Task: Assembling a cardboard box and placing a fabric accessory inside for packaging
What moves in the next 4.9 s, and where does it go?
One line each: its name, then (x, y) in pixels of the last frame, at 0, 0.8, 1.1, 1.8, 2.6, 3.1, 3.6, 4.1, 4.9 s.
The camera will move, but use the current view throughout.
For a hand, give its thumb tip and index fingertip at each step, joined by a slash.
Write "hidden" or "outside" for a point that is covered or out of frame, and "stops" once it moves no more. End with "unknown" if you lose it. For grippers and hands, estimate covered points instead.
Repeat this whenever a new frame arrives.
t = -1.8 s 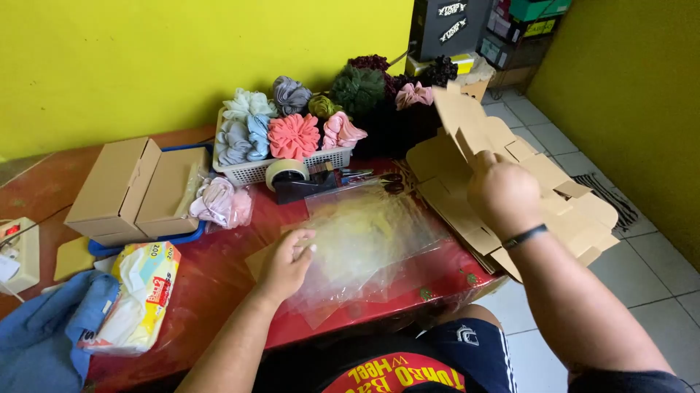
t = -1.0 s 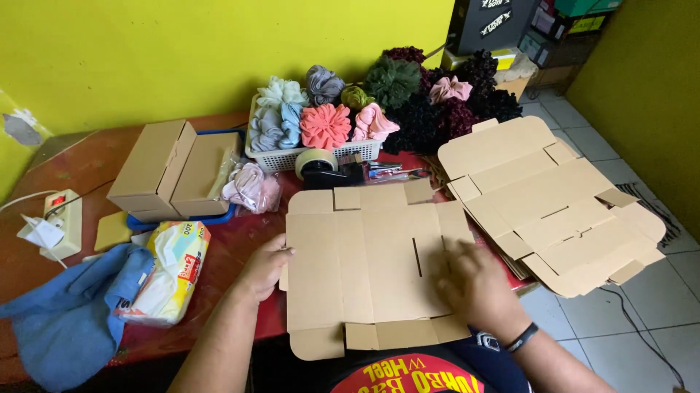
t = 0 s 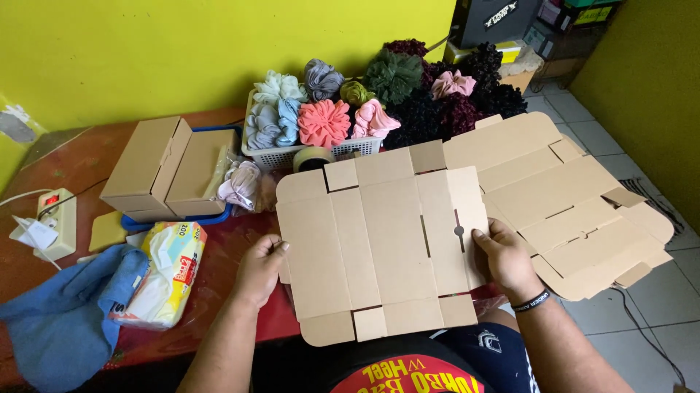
brown folding cardboard box: (381, 242) (403, 247) (376, 262) (389, 281) (393, 276) (392, 275) (385, 273) (396, 276) (394, 278)
left hand: (287, 247)/(287, 248) (362, 387)/(382, 343) (305, 332)/(313, 327) (275, 277)/(275, 268) (329, 244)/(325, 219) (335, 250)/(327, 222) (369, 268)/(360, 230) (371, 268)/(361, 230) (355, 255)/(357, 249)
right hand: (473, 231)/(468, 226) (421, 154)/(412, 146) (377, 198)/(375, 173) (427, 225)/(426, 201) (394, 208)/(397, 183) (392, 210)/(393, 184) (403, 262)/(391, 232) (393, 213)/(384, 187) (392, 225)/(382, 205)

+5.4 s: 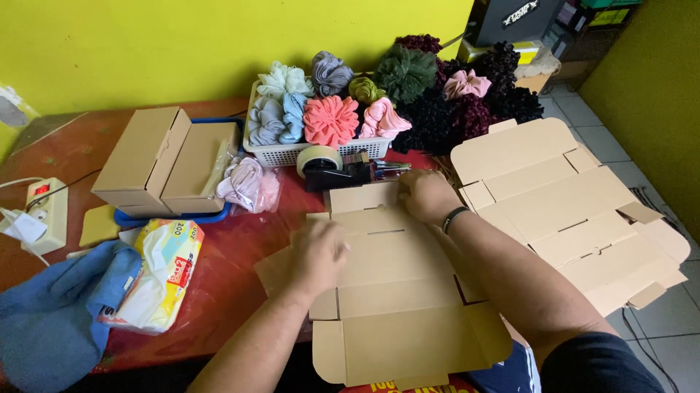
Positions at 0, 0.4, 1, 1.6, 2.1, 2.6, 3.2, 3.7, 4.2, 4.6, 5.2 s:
brown folding cardboard box: (396, 284) (398, 285) (400, 294) (401, 290) (397, 292) (392, 292) (386, 289) (389, 283) (380, 269) stops
left hand: (344, 245)/(343, 231) (316, 229)/(303, 215) (321, 238)/(308, 219) (318, 241)/(318, 231) (302, 299)/(320, 259) (298, 305)/(316, 287) (308, 294)/(308, 284) (313, 289)/(312, 287) (314, 279)/(307, 271) (314, 277)/(311, 270) (318, 278)/(310, 261)
right hand: (401, 196)/(399, 183) (418, 208)/(416, 202) (427, 219)/(424, 210) (447, 223)/(453, 199) (481, 264)/(472, 237) (482, 291)/(465, 281) (407, 382)/(382, 348) (470, 294)/(468, 276) (459, 276)/(453, 243) (450, 249)/(458, 227) (448, 240)/(448, 222)

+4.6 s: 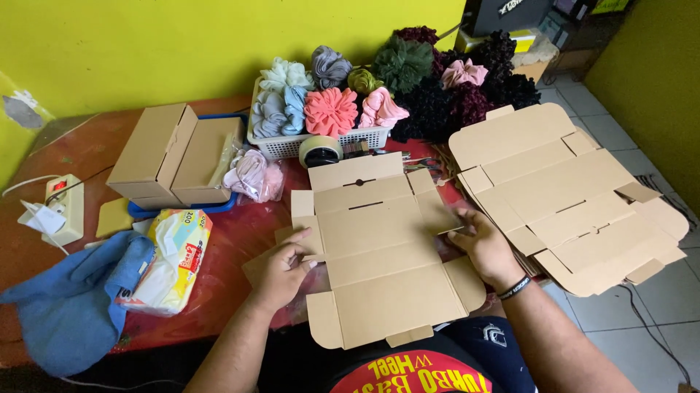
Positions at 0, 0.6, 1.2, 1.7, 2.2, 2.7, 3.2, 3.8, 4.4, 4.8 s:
left hand: (317, 261)/(314, 255) (321, 262)/(312, 246) (318, 268)/(301, 196) (321, 262)/(312, 200) (327, 260)/(325, 196) (323, 206)/(301, 188) (326, 189)/(319, 180) (337, 210)/(325, 199) (321, 219)/(324, 209) (316, 221)/(323, 209)
right hand: (449, 232)/(457, 211) (446, 222)/(446, 205) (433, 219)/(432, 184) (438, 238)/(427, 178) (423, 241)/(414, 173) (414, 240)/(408, 174) (417, 243)/(408, 183) (420, 246)/(409, 188) (418, 242)/(418, 186) (409, 235)/(408, 195)

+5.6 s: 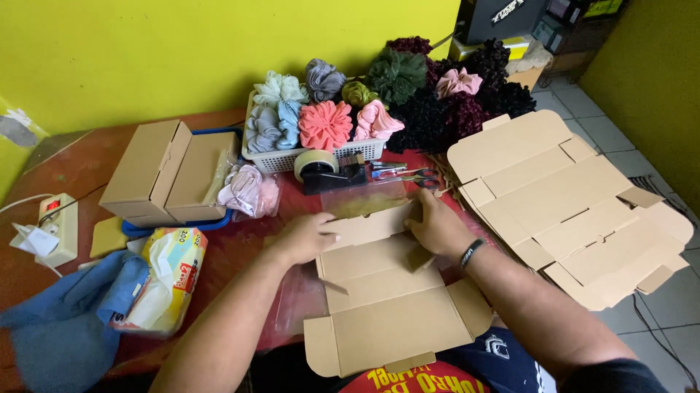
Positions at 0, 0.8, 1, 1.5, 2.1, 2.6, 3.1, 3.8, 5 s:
lavender scrunchie in clear bag: (241, 188) (241, 188) (241, 188) (241, 188) (241, 188) (248, 179) (362, 234) (361, 247) (365, 248)
pink scrunchie in clear bag: (268, 196) (268, 196) (268, 196) (268, 196) (268, 196) (268, 196) (268, 196) (268, 196) (371, 213)
left hand: (336, 237)/(335, 221) (351, 229)/(346, 220) (322, 229)/(320, 203) (326, 277)/(322, 266) (241, 197)/(213, 170) (248, 188)/(238, 173) (343, 244)/(362, 225) (344, 251)/(360, 237) (364, 228)/(374, 217)
right hand: (408, 224)/(408, 198) (379, 221)/(383, 213) (414, 203)/(403, 181) (439, 260)/(433, 254) (485, 249)/(483, 239) (477, 253)/(475, 248) (473, 255)/(470, 247) (447, 284)/(440, 270) (440, 254)/(444, 217)

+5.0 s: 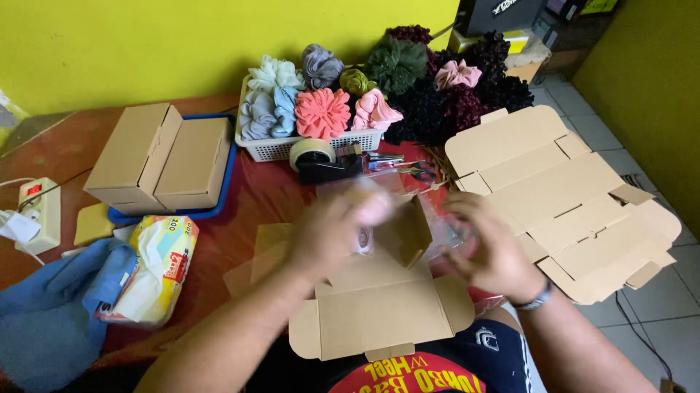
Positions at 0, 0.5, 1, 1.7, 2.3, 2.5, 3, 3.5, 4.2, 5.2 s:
brown folding cardboard box: (377, 279) (377, 279) (373, 275) (368, 270) (373, 233) (374, 227) (371, 228) (377, 229) (379, 233) (360, 260)
lavender scrunchie in clear bag: (362, 239) (356, 242) (403, 233) stops
pink scrunchie in clear bag: (372, 204) (380, 238) (353, 240) stops
left hand: (362, 219)/(372, 208) (355, 259)/(355, 242) (320, 275)/(330, 203) (340, 251)/(327, 196) (335, 257)/(336, 210) (336, 256)/(347, 218) (341, 317)/(317, 222) (323, 256)/(316, 223) (348, 279)/(320, 215) (269, 256)/(269, 219)
right hand: (439, 246)/(444, 209) (395, 248)/(397, 243) (412, 256)/(396, 187) (451, 336)/(435, 324) (432, 220)/(453, 188) (408, 210)/(454, 164) (406, 221)/(425, 171) (398, 222)/(406, 194) (406, 230)/(419, 190) (428, 239)/(428, 205)

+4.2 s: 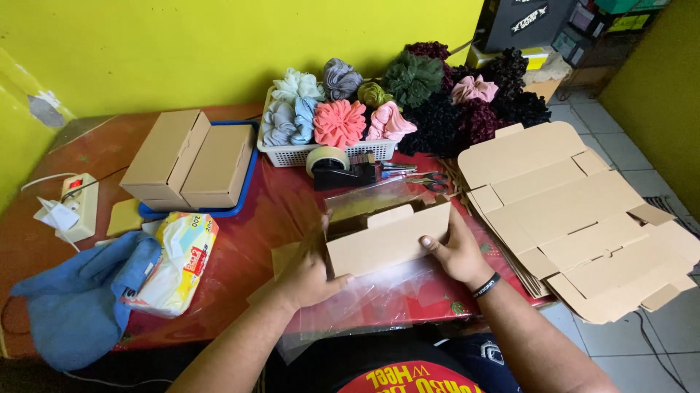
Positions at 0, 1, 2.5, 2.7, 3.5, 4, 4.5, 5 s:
brown folding cardboard box: (387, 238) (367, 263) (391, 241) (389, 238) (391, 231) (390, 231) (387, 238) (385, 238)
left hand: (355, 281)/(331, 217) (280, 252)/(283, 219) (351, 255)/(334, 246) (347, 262)/(339, 242) (348, 251)/(337, 234) (351, 251)/(334, 226) (327, 240)/(323, 215) (335, 250)/(336, 237)
right hand: (413, 237)/(429, 199) (435, 247)/(436, 213) (424, 248)/(438, 207) (417, 249)/(426, 207) (429, 217)/(425, 215) (418, 222)/(418, 215) (457, 206)/(430, 197) (440, 223)/(430, 211)

